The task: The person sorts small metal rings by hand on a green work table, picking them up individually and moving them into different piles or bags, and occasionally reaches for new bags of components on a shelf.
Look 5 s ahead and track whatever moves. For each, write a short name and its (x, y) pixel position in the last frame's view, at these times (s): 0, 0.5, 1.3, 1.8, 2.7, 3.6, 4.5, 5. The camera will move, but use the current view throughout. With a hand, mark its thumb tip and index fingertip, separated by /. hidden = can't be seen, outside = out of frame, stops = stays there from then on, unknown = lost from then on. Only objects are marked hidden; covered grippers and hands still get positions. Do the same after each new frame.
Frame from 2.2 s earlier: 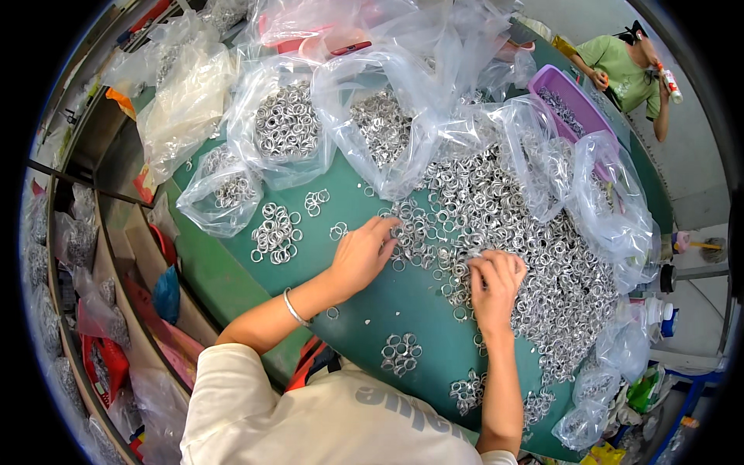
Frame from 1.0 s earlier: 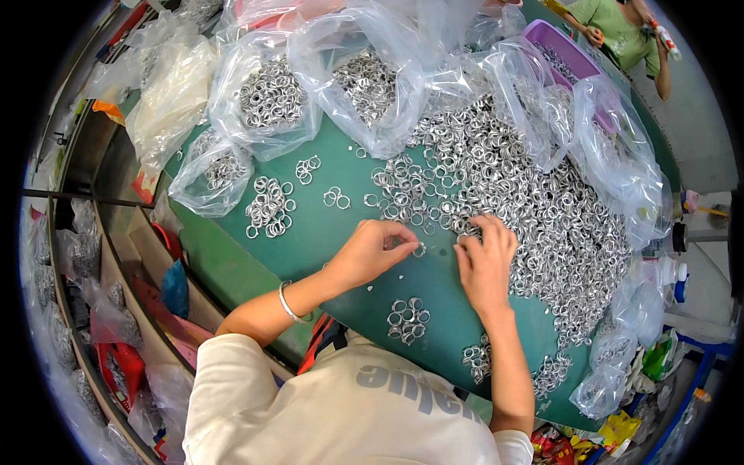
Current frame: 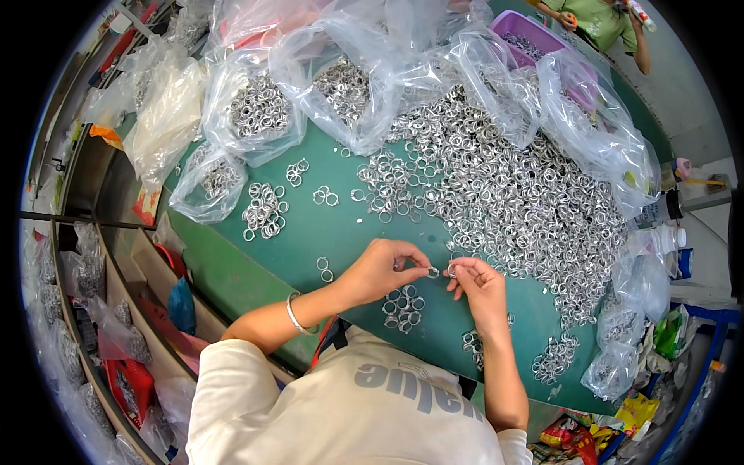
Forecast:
small silver ring: (449, 272) (440, 271) (568, 371) (575, 374) stops
left hand: (426, 272)/(428, 267) (424, 273)/(427, 266) (428, 270)/(437, 264) (476, 295)/(489, 281) (488, 253)/(502, 242) (456, 259)/(476, 247) (431, 212)/(441, 202) (448, 239)/(453, 230)
right hand: (455, 267)/(449, 263) (445, 275)/(445, 268) (574, 375)/(576, 374) (532, 288)/(546, 271) (454, 296)/(462, 267) (502, 279)/(512, 264) (544, 269)/(551, 259) (495, 253)/(501, 251)

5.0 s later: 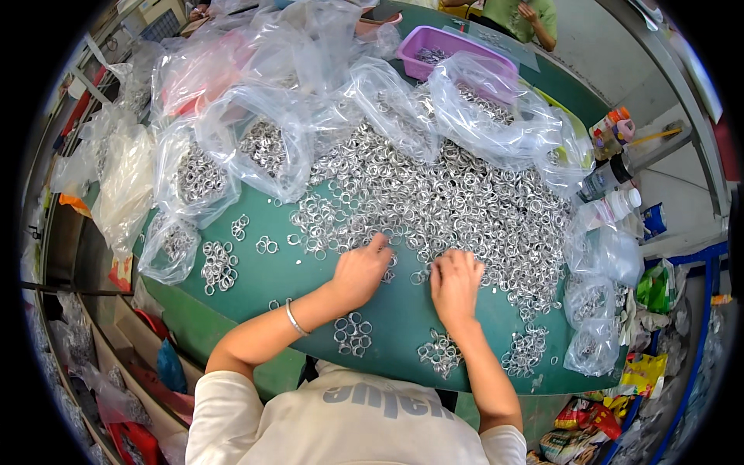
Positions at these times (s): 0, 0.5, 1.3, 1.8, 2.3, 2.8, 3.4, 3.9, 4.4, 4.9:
small silver ring: hidden hidden (437, 292) (422, 279) (443, 304) (473, 322) (470, 346) (516, 343) hidden hidden
left hand: (387, 263)/(389, 254) (409, 263)/(419, 254) (407, 285)/(410, 269) (391, 273)/(397, 259) (408, 311)/(415, 296) (418, 325)/(427, 310) (462, 356)/(482, 330) (421, 314)/(435, 290) (409, 282)/(410, 274) (423, 303)/(423, 291)
right hand: (434, 266)/(439, 262) (463, 273)/(466, 272) (439, 289)/(435, 283) (426, 283)/(430, 277) (446, 312)/(448, 300) (474, 322)/(476, 315) (473, 341)/(468, 333) (516, 346)/(523, 338) (450, 298)/(456, 289) (471, 297)/(471, 287)

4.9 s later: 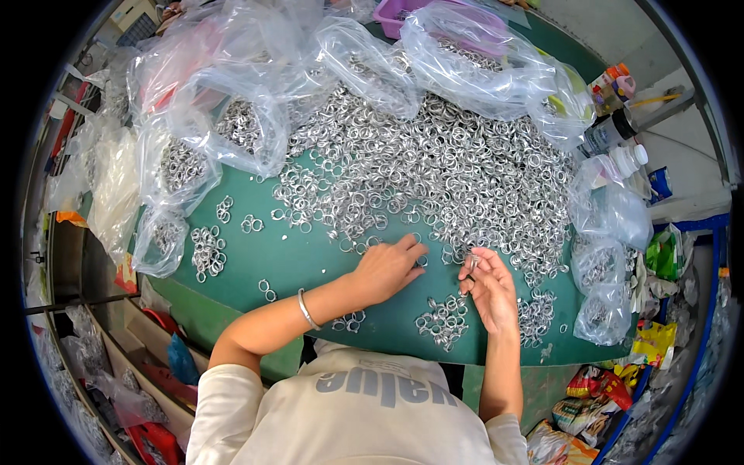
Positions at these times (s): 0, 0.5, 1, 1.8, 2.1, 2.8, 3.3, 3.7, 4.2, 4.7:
left hand: (419, 271)/(419, 258) (414, 262)/(418, 251) (425, 270)/(431, 260) (424, 244)/(425, 233) (423, 239)/(422, 235) (425, 241)/(431, 232) (443, 240)/(443, 240) (447, 293)/(460, 283) (427, 266)/(434, 256) (461, 252)/(470, 242)
right hand: (469, 262)/(469, 251) (451, 262)/(452, 258) (442, 256)/(440, 258) (530, 303)/(536, 292) (461, 254)/(472, 241) (464, 238)/(465, 229) (472, 243)/(467, 240) (467, 256)/(446, 262) (520, 295)/(522, 289) (498, 265)/(504, 256)

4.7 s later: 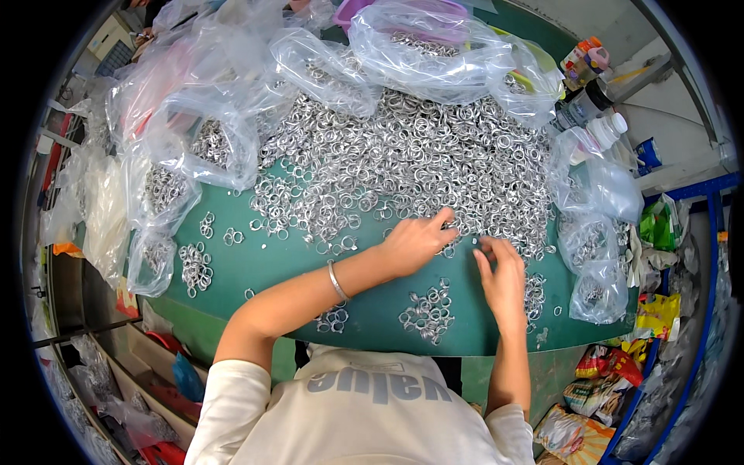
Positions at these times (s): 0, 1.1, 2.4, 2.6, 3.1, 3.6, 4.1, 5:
left hand: (441, 243)/(449, 233) (411, 200)/(414, 192) (398, 237)/(411, 220) (390, 224)/(399, 206) (414, 252)/(412, 243) (416, 244)/(414, 243) (414, 254)/(415, 244) (425, 251)/(428, 244)
right hand: (479, 252)/(485, 243) (451, 201)/(449, 198) (474, 251)/(468, 237) (463, 253)/(462, 239) (466, 241)/(466, 241) (458, 253)/(457, 243) (467, 248)/(467, 244) (488, 233)/(481, 238)

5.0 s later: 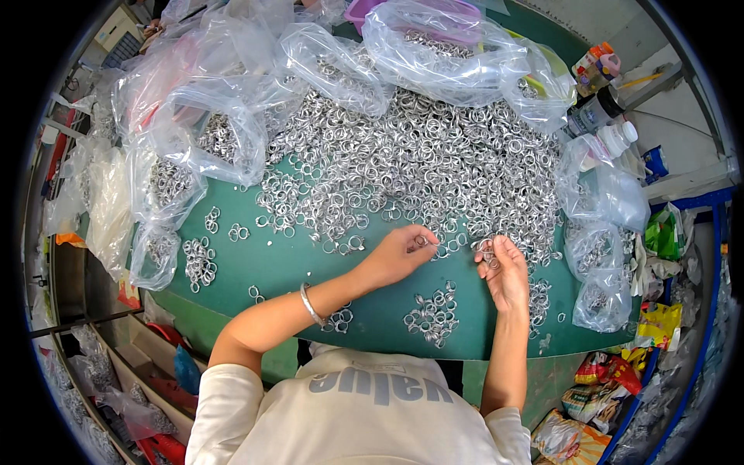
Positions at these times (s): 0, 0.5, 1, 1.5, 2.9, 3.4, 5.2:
left hand: (432, 253)/(435, 246) (447, 258)/(444, 248) (430, 259)/(430, 249) (428, 249)/(424, 246) (420, 266)/(423, 252) (429, 269)/(436, 263) (223, 286)/(250, 264)
right hand: (496, 237)/(488, 241) (470, 244)/(465, 247) (476, 244)/(475, 242) (457, 250)/(461, 242) (435, 255)/(430, 251) (448, 261)/(443, 270) (369, 255)/(355, 247)

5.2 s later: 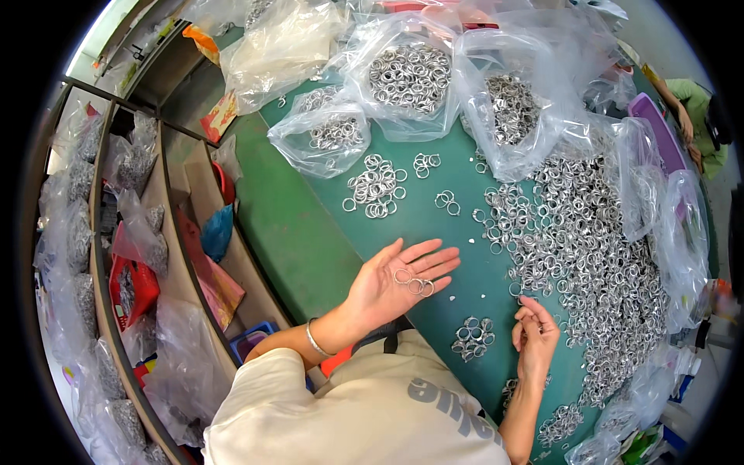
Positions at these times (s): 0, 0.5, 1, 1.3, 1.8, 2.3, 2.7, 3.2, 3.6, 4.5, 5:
small silver ring: (423, 287) (389, 250) (396, 243) (400, 238) (419, 212) (427, 210) stops
small silver ring: (418, 267) (418, 267) (418, 267) (418, 267) (418, 267) (418, 267) (413, 274) (439, 289) (541, 369) hidden hidden
small silver ring: (418, 280) (418, 280) (418, 280) (418, 280) (418, 280) (418, 280) (415, 281) (438, 294) (540, 372) hidden hidden
left hand: (397, 238)/(439, 240) (384, 224)/(404, 217) (417, 262)/(430, 248) (404, 264)/(411, 245) (408, 243)/(427, 234) (423, 245)/(424, 224) (417, 287)/(421, 264) (424, 286)/(436, 282) (518, 361)/(534, 355) (523, 353)/(543, 345) (523, 315)/(544, 305)
right hand: (525, 313)/(520, 298) (523, 309)/(510, 311) (473, 309)/(467, 305) (472, 311)/(472, 302) (462, 308)/(464, 296) (467, 309)/(469, 298) (468, 311)/(471, 300) (454, 309)/(461, 293) (525, 369)/(536, 363) (569, 441)/(563, 445) (555, 332)/(559, 326)

